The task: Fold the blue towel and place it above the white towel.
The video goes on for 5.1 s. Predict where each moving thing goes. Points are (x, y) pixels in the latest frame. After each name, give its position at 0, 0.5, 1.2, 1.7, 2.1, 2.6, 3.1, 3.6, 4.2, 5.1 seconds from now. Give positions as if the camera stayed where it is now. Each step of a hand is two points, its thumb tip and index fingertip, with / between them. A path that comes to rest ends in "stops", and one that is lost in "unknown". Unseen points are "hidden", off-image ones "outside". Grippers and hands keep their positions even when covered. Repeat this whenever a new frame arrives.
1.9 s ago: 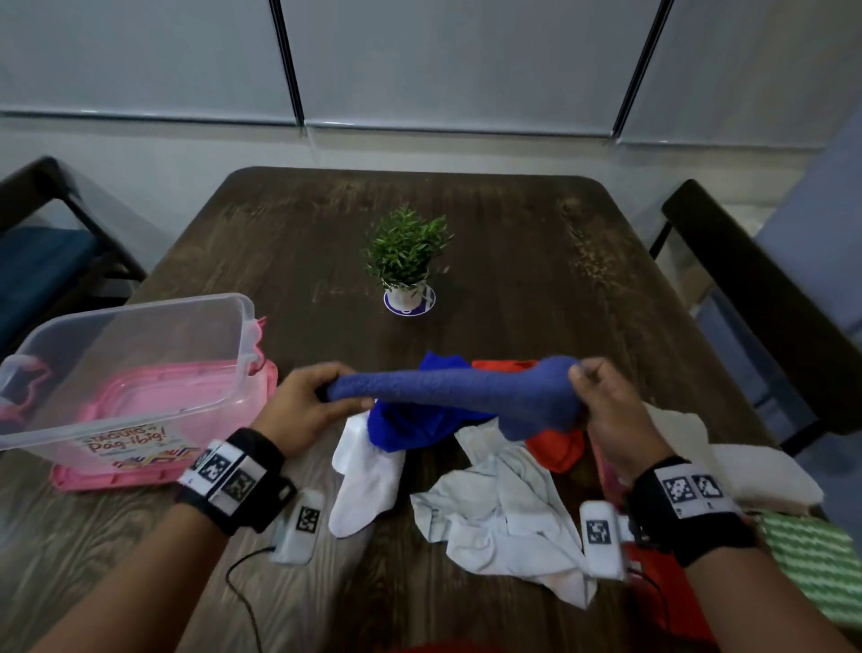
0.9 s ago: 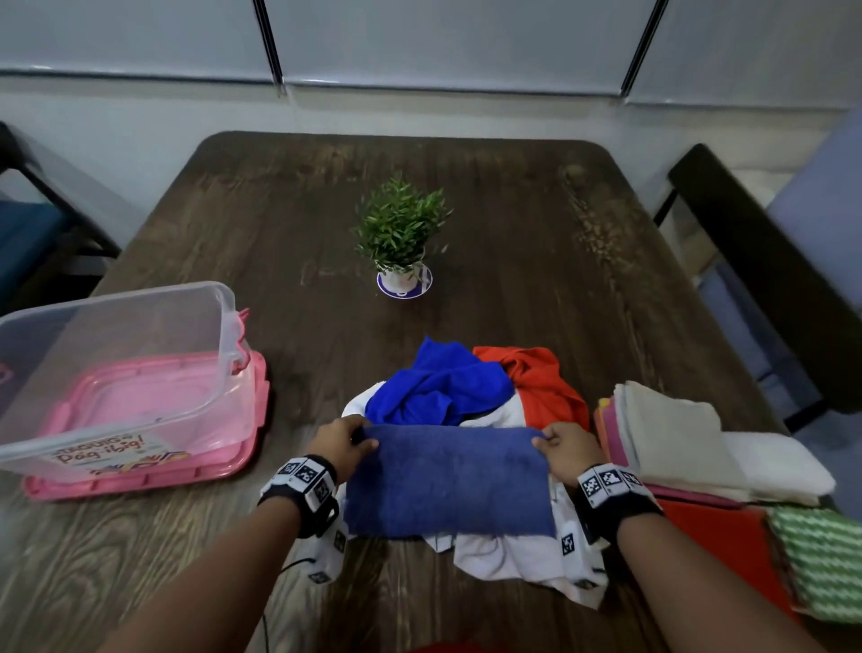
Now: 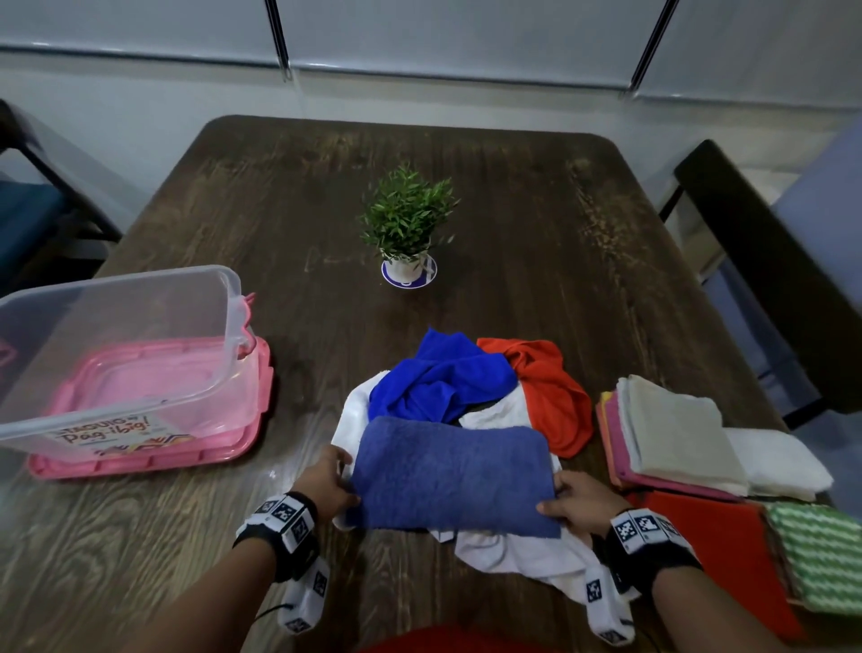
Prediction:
slate blue towel: (454, 477) (460, 474) (420, 477) (410, 473) (402, 472) (404, 470) (440, 430) (486, 436) (659, 451) (675, 436)
left hand: (357, 502)/(348, 465) (404, 478)/(397, 456) (441, 456)/(424, 466) (387, 464)/(368, 479) (361, 459)/(362, 442) (375, 458)/(359, 436) (432, 397)/(435, 399) (461, 370)/(472, 372) (637, 456)/(637, 412) (654, 451)/(639, 403)
right hand: (539, 511)/(545, 503) (544, 502)/(549, 481) (455, 476)/(460, 458) (454, 483)/(454, 463) (435, 473)/(447, 463) (427, 469)/(437, 467) (471, 429)/(470, 408) (527, 406)/(487, 412) (697, 465)/(697, 430) (725, 460)/(704, 423)

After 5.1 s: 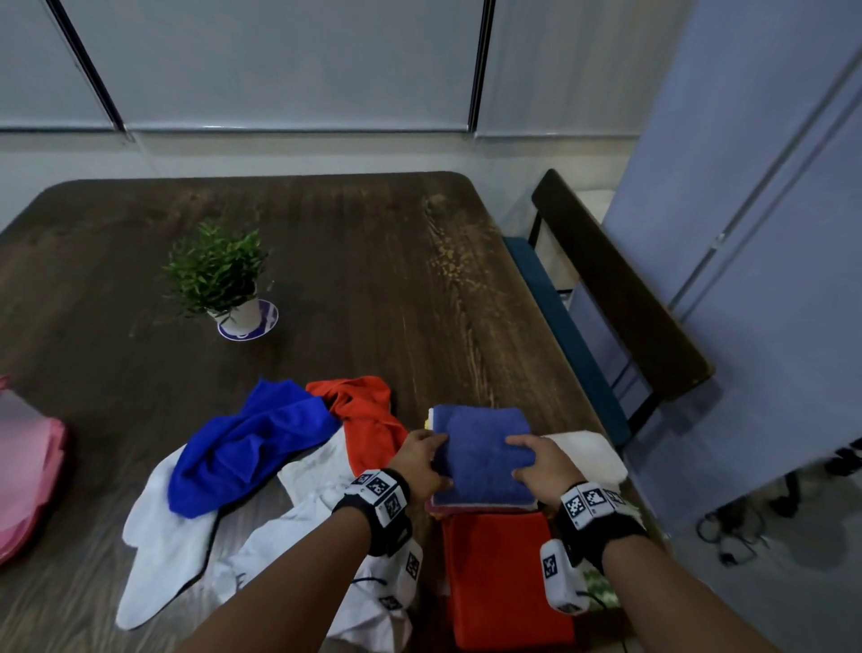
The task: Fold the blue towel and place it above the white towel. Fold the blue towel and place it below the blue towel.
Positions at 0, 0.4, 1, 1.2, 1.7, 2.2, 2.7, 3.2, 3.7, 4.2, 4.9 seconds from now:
royal blue towel: (250, 442) (250, 442) (232, 432) (221, 438) (156, 482) (103, 518) (127, 527) (168, 508) (120, 507) (70, 526) outside
left hand: (449, 476)/(443, 429) (429, 458)/(426, 431) (231, 498)/(240, 484) (202, 507)/(220, 489) (151, 549)/(153, 549) (172, 498)/(180, 484) (183, 461)/(179, 425) (157, 478)/(168, 477) (103, 461)/(120, 421) (156, 455)/(158, 441) outside
right hand: (517, 473)/(503, 438) (485, 435)/(478, 427) (337, 469)/(325, 473) (295, 486)/(283, 487) (237, 523)/(215, 491) (193, 471)/(195, 476) (186, 428)/(190, 431) (248, 437)/(243, 435) (235, 431)/(216, 426) (195, 444)/(199, 438) (205, 422)/(203, 432)

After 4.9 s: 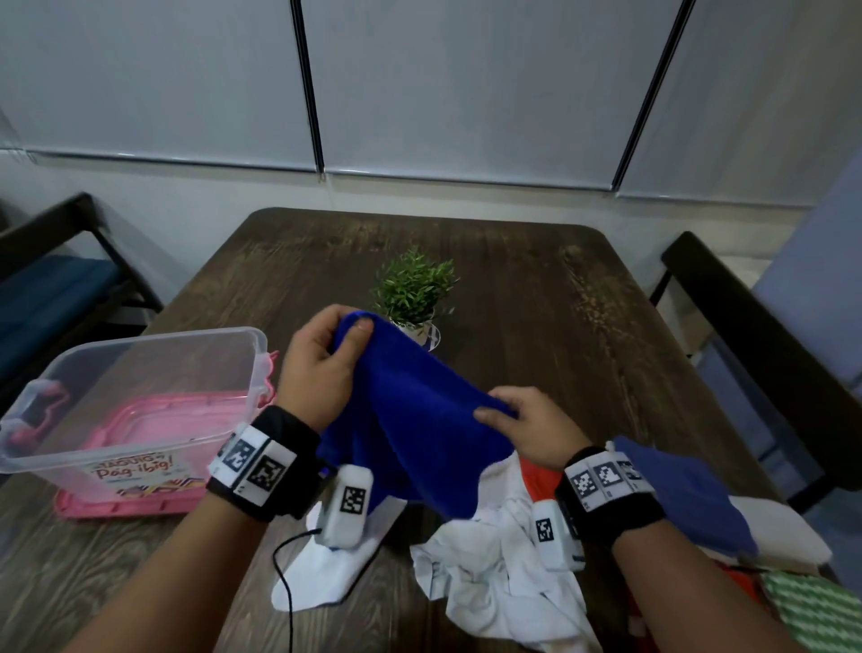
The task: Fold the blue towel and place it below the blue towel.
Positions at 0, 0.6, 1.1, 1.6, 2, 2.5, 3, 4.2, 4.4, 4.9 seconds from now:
royal blue towel: (407, 417) (416, 354) (426, 462) (420, 531) (421, 502) (419, 498) (418, 493) (413, 467) (417, 430) (418, 497)
left hand: (366, 324)/(377, 329) (311, 257)/(326, 261) (345, 456)/(347, 472) (334, 522)/(333, 535) (346, 444)/(341, 447) (345, 436)/(343, 436) (364, 513)/(357, 505) (325, 387)/(334, 389) (316, 395)/(325, 397) (333, 412)/(335, 424)
right hand: (477, 410)/(473, 418) (551, 275)/(552, 272) (516, 446)/(509, 458) (502, 526)/(501, 532) (483, 432)/(483, 429) (480, 420)/(479, 420) (482, 495)/(478, 485) (501, 427)/(494, 415) (507, 415)/(495, 410) (496, 419)/(492, 427)

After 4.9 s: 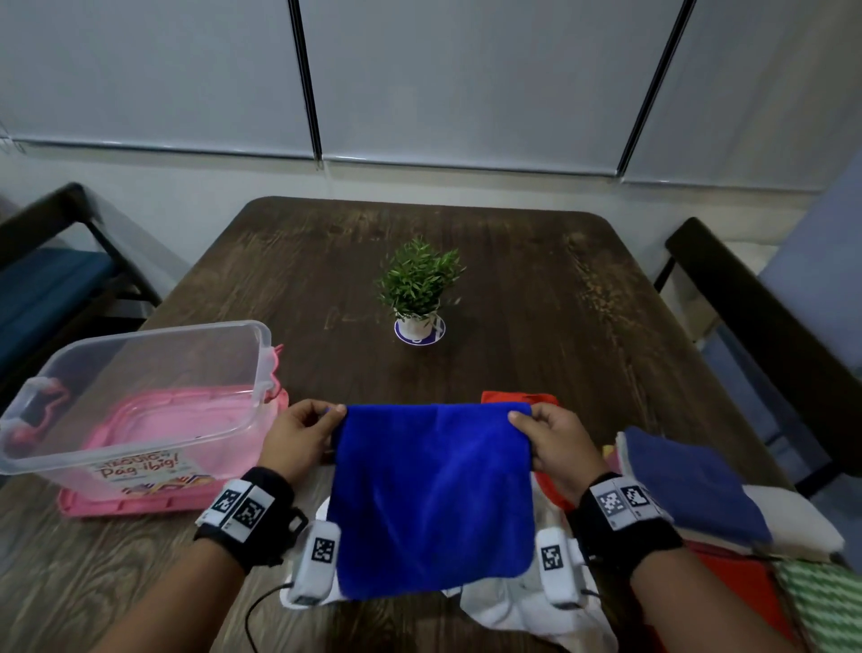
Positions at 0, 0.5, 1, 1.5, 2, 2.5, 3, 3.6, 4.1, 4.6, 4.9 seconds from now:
royal blue towel: (432, 494) (422, 467) (450, 442) (447, 517) (454, 537) (455, 523) (453, 519) (453, 523) (452, 524) (468, 494) (517, 479)
left hand: (343, 408)/(345, 421) (417, 424)/(439, 417) (415, 406)/(403, 395) (406, 592)/(426, 560) (421, 598)/(438, 550) (429, 523)/(427, 523) (422, 526)/(411, 504) (432, 537)/(434, 492) (434, 541)/(435, 493) (459, 517)/(465, 473) (500, 446)/(484, 430)
right hand: (510, 414)/(506, 422) (432, 434)/(432, 414) (479, 401)/(470, 391) (488, 578)/(473, 562) (491, 560)/(484, 548) (480, 526)/(486, 517) (483, 511)/(495, 498) (463, 567)/(475, 494) (466, 566)/(471, 495) (486, 476)/(493, 460) (549, 437)/(560, 428)

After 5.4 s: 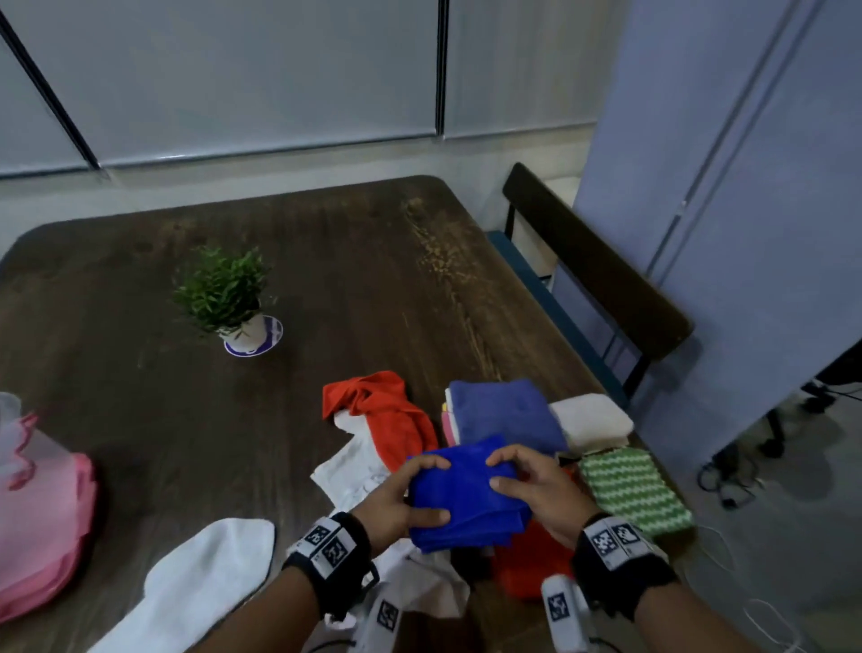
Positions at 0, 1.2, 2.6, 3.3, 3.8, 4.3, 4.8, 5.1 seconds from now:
royal blue towel: (467, 494) (587, 500) (574, 524) (574, 510) (567, 512) (559, 518) (578, 505) (626, 460)
left hand: (450, 519)/(446, 471) (517, 543)/(532, 467) (501, 511)/(495, 495) (508, 500)/(497, 472) (506, 510)/(505, 512) (508, 508)/(509, 516) (552, 514)/(546, 492) (585, 466)/(570, 440)
right hand: (481, 485)/(488, 470) (610, 510)/(582, 463) (583, 515)/(605, 517) (577, 484)/(584, 480) (572, 499)/(563, 490) (555, 518)/(569, 516) (564, 509)/(561, 491) (607, 471)/(586, 445)

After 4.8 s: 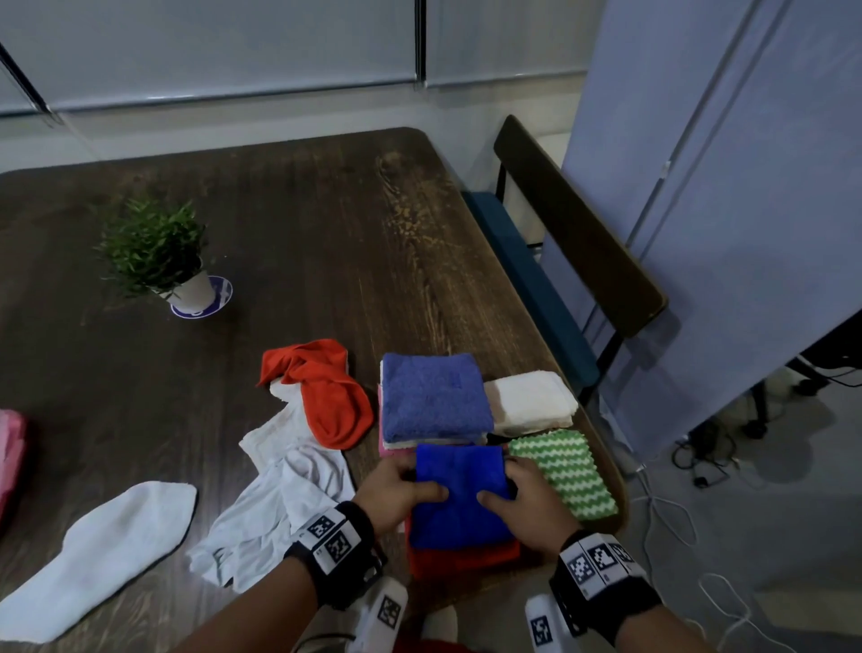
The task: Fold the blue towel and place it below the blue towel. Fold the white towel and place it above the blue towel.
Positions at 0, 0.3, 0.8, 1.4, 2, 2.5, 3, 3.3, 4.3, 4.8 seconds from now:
royal blue towel: (461, 495) (491, 455) (559, 471) (519, 474) (565, 466) (553, 473) (546, 476) (546, 476) (576, 462) (576, 462)
narrow white towel: (104, 553) (104, 553) (104, 553) (104, 553) (104, 553) (104, 553) (104, 553) (104, 553) (104, 553) (197, 527)
left hand: (449, 499)/(452, 475) (481, 453)/(477, 424) (543, 465)/(539, 456) (494, 466)/(499, 458) (532, 475)/(527, 448) (553, 493)/(549, 429) (528, 487)/(522, 433) (526, 487)/(523, 433) (197, 504)/(207, 496) (106, 577)/(116, 542)
right hand: (476, 492)/(479, 473) (510, 459)/(502, 428) (584, 459)/(591, 431) (557, 461)/(577, 466) (603, 449)/(617, 445) (556, 478)/(559, 432) (531, 472)/(545, 434) (530, 472)/(548, 435) (300, 478)/(295, 480) (172, 526)/(175, 497)

